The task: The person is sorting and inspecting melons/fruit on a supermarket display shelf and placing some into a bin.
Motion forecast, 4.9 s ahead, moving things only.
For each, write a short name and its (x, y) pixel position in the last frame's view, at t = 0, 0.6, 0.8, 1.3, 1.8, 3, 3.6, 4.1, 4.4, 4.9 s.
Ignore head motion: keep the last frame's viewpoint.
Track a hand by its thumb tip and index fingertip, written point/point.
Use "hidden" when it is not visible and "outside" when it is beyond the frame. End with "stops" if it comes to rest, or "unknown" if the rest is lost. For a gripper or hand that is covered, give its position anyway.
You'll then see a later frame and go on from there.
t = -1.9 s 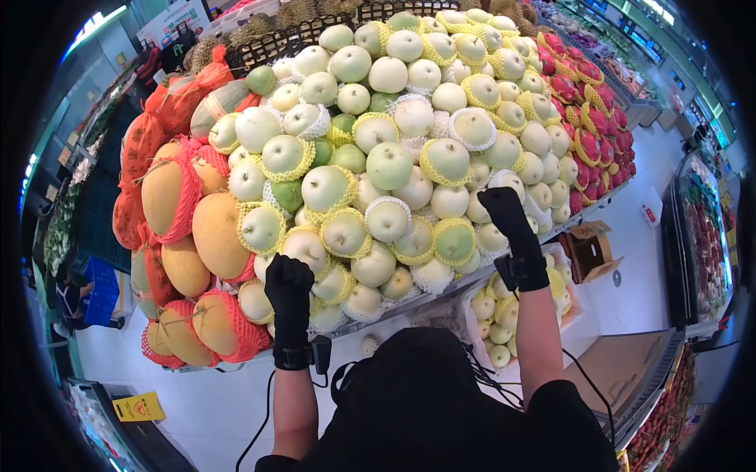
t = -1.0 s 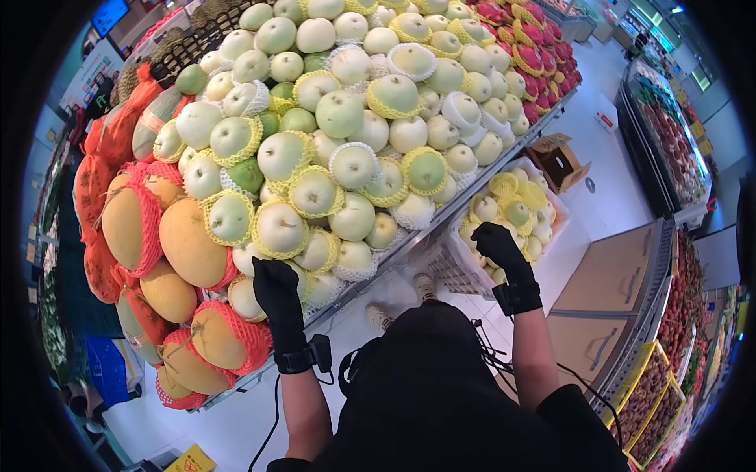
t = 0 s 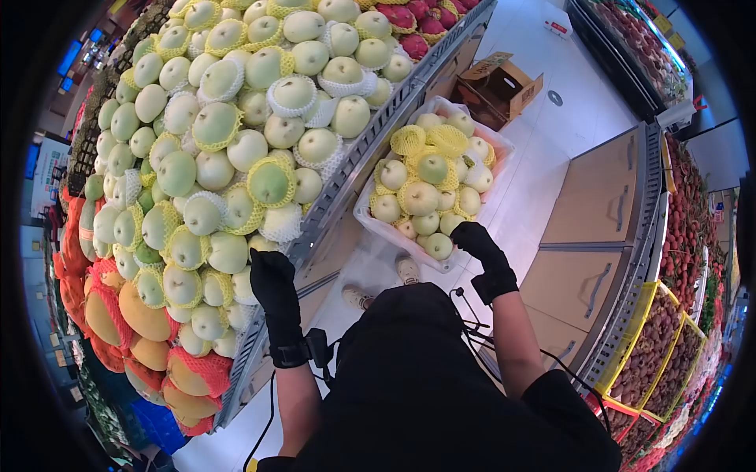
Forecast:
pale green melon: (432, 169) (432, 169) (432, 169) (432, 169) (428, 163) (358, 192) (305, 248) (263, 264) (233, 272) (198, 288)
left hand: (252, 250)/(268, 263) (279, 255)/(294, 273) (281, 266)/(294, 286) (278, 283)/(297, 294) (275, 287)/(292, 299) (300, 248)/(314, 233) (336, 270)/(296, 248) (288, 282)/(253, 263) (248, 291)/(219, 273) (210, 312)/(184, 291)
right hand: (454, 235)/(454, 238) (463, 228)/(463, 228) (462, 217)/(465, 217) (428, 177)/(443, 157) (423, 175)/(439, 155) (359, 227)/(359, 162) (321, 280)/(299, 219) (284, 290)/(259, 238) (251, 294)/(230, 249) (211, 311)/(194, 269)

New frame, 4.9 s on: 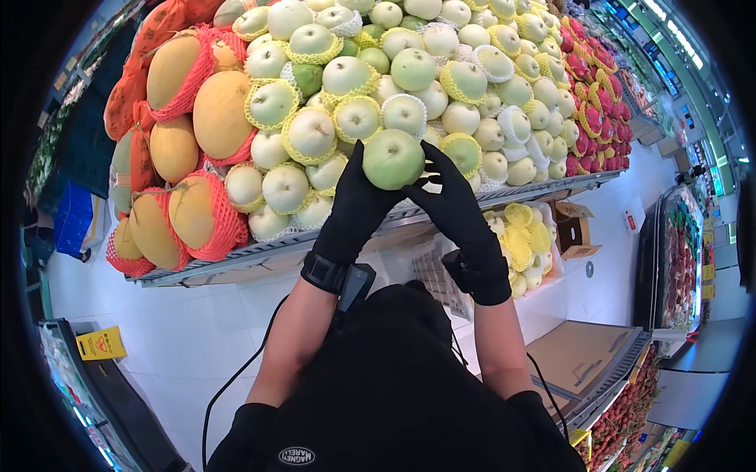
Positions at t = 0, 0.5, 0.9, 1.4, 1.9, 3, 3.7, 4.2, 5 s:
pale green melon: (393, 159) (367, 139) (368, 128) (369, 127) (375, 134) (372, 146) (361, 151) (362, 161) (334, 157)
left hand: (417, 190)/(393, 147) (375, 152)/(363, 125) (353, 143)/(360, 124) (372, 157)/(366, 123) (357, 169)/(358, 138) (341, 152)/(353, 141) (369, 184)/(366, 152) (365, 182)/(363, 158) (353, 187)/(340, 154)
right hand: (406, 190)/(422, 147) (374, 170)/(398, 119) (364, 151)/(390, 99) (397, 113)/(392, 102) (410, 120)/(397, 115) (362, 175)/(386, 110) (347, 187)/(376, 118) (353, 187)/(366, 128) (331, 186)/(340, 125)

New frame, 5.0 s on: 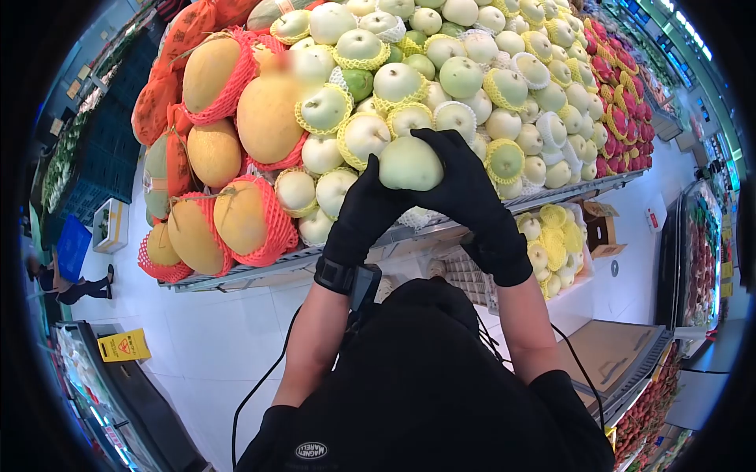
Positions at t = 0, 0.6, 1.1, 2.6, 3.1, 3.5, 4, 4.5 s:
pale green melon: (410, 165) (400, 154) (406, 164) (472, 204) (487, 209) (489, 211) (484, 212) (522, 203)
yellow foam net sleeve: (572, 234) (572, 234) (572, 234) (572, 234) (572, 234) (572, 234) (584, 232) (582, 194)
left hand: (426, 194)/(412, 162) (358, 150)/(414, 148) (383, 172)/(402, 151) (478, 202)/(480, 186) (486, 209)/(493, 190) (485, 210)/(496, 194) (501, 224)/(493, 197) (500, 190)/(528, 195)
right hand: (409, 194)/(417, 134) (418, 165)/(423, 128) (422, 190)/(432, 147) (537, 241)/(534, 242) (564, 257)/(568, 254) (570, 242)/(575, 240) (588, 243)/(589, 244) (591, 209)/(589, 205)

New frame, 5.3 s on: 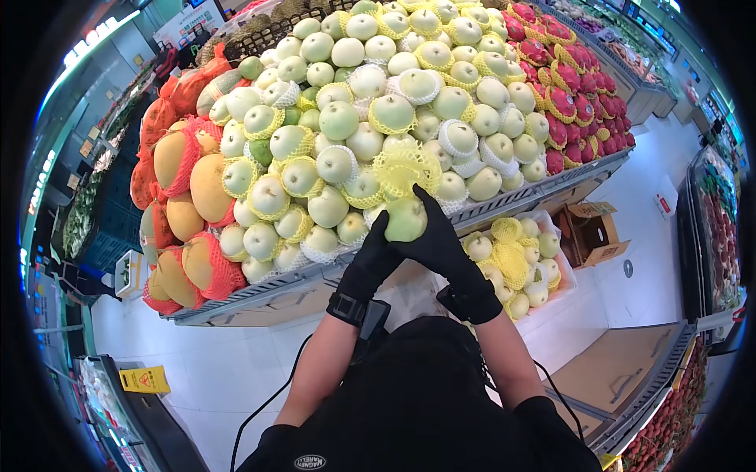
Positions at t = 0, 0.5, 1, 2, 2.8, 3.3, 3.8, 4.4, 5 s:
pale green melon: (405, 219) (403, 242) (444, 217) (414, 204) (396, 214) (388, 218) (395, 221) (405, 220) (423, 210)
yellow foam net sleeve: (408, 171) (390, 191) (358, 189) (393, 200) (385, 203) (388, 225) (396, 223) (405, 214) (413, 202)
left hand: (381, 210)/(411, 209) (390, 217)/(390, 200) (343, 199)/(356, 187) (384, 219)/(383, 195) (381, 215)/(390, 199) (349, 209)/(387, 201) (387, 234)/(385, 209) (411, 242)/(393, 203) (408, 233)/(400, 206)
right hand: (392, 247)/(418, 188) (399, 270)/(407, 209) (459, 213)/(441, 200) (401, 229)/(435, 183) (387, 242)/(415, 187) (410, 215)/(423, 194) (434, 214)/(433, 210) (426, 216)/(419, 199) (435, 214)/(429, 196)

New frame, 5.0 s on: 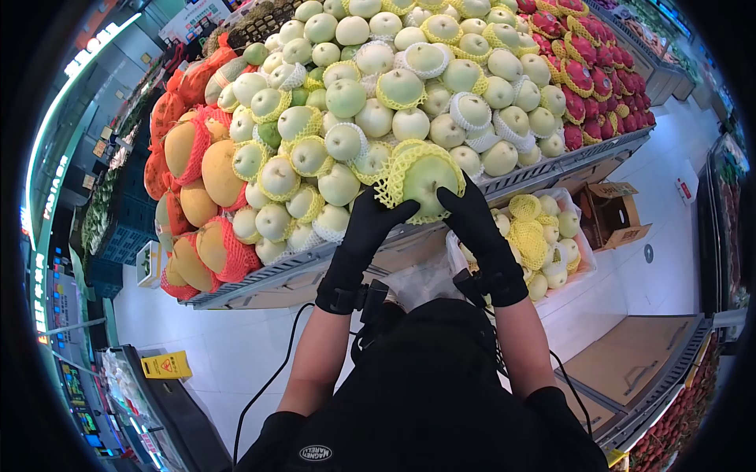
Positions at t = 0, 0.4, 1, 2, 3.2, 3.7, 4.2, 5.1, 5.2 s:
pale green melon: (429, 184) (427, 182) (424, 181) (406, 202) (383, 199) (348, 198) (299, 168) (246, 185) (249, 183)
yellow foam net sleeve: (418, 176) (417, 172) (415, 180) (406, 208) (382, 205) (345, 200) (292, 171) (245, 187) (247, 185)
left hand: (413, 209)/(406, 181) (390, 189)/(385, 175) (389, 195)/(395, 179) (388, 207)/(400, 196) (374, 210)/(374, 184) (342, 197)/(337, 177) (286, 176)/(294, 155) (261, 195)/(265, 179) (262, 192)/(270, 179)
right hand: (441, 188)/(435, 169) (434, 187)/(436, 166) (441, 179)/(432, 166) (410, 193)/(412, 179) (387, 237)/(398, 159) (353, 222)/(358, 163) (298, 200)/(313, 141) (243, 210)/(239, 163) (240, 204)/(234, 165)

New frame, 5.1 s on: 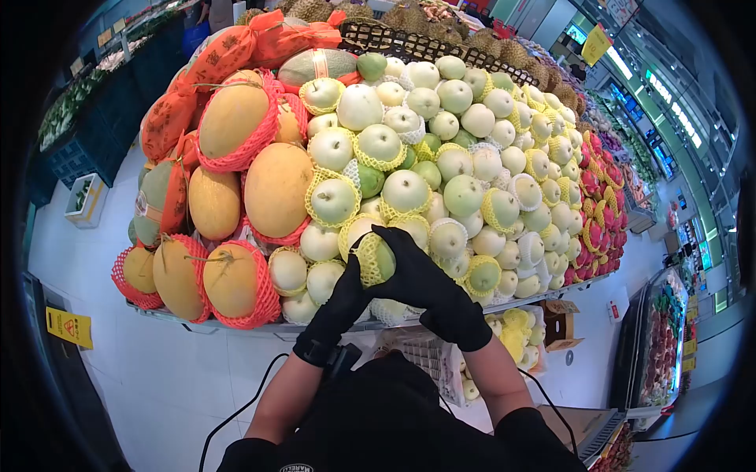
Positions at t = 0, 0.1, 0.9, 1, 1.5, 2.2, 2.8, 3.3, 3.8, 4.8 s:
pale green melon: (374, 260) (375, 256) (494, 165) (485, 155) (429, 143) (427, 147) (430, 142) stops
yellow foam net sleeve: (369, 260) (368, 256) (487, 164) (479, 154) (423, 144) (422, 149) (424, 143) (425, 146) (434, 149) (434, 149)
left hand: (373, 271)/(369, 247) (362, 261)/(364, 244) (362, 230)/(368, 222) (366, 228)/(373, 221) (362, 228)/(373, 222) (352, 229)/(370, 227) (337, 238)/(360, 235) (348, 238)/(370, 235) (340, 226)/(355, 232) (407, 259)/(412, 269)
right hand: (367, 293)/(378, 228) (367, 284)/(372, 228) (487, 182)/(496, 145) (479, 170)/(488, 135) (420, 155)/(430, 124) (414, 149)/(426, 121) (424, 154)/(437, 128) (424, 154)/(433, 116) (476, 202)/(477, 211) (485, 355)/(486, 354)

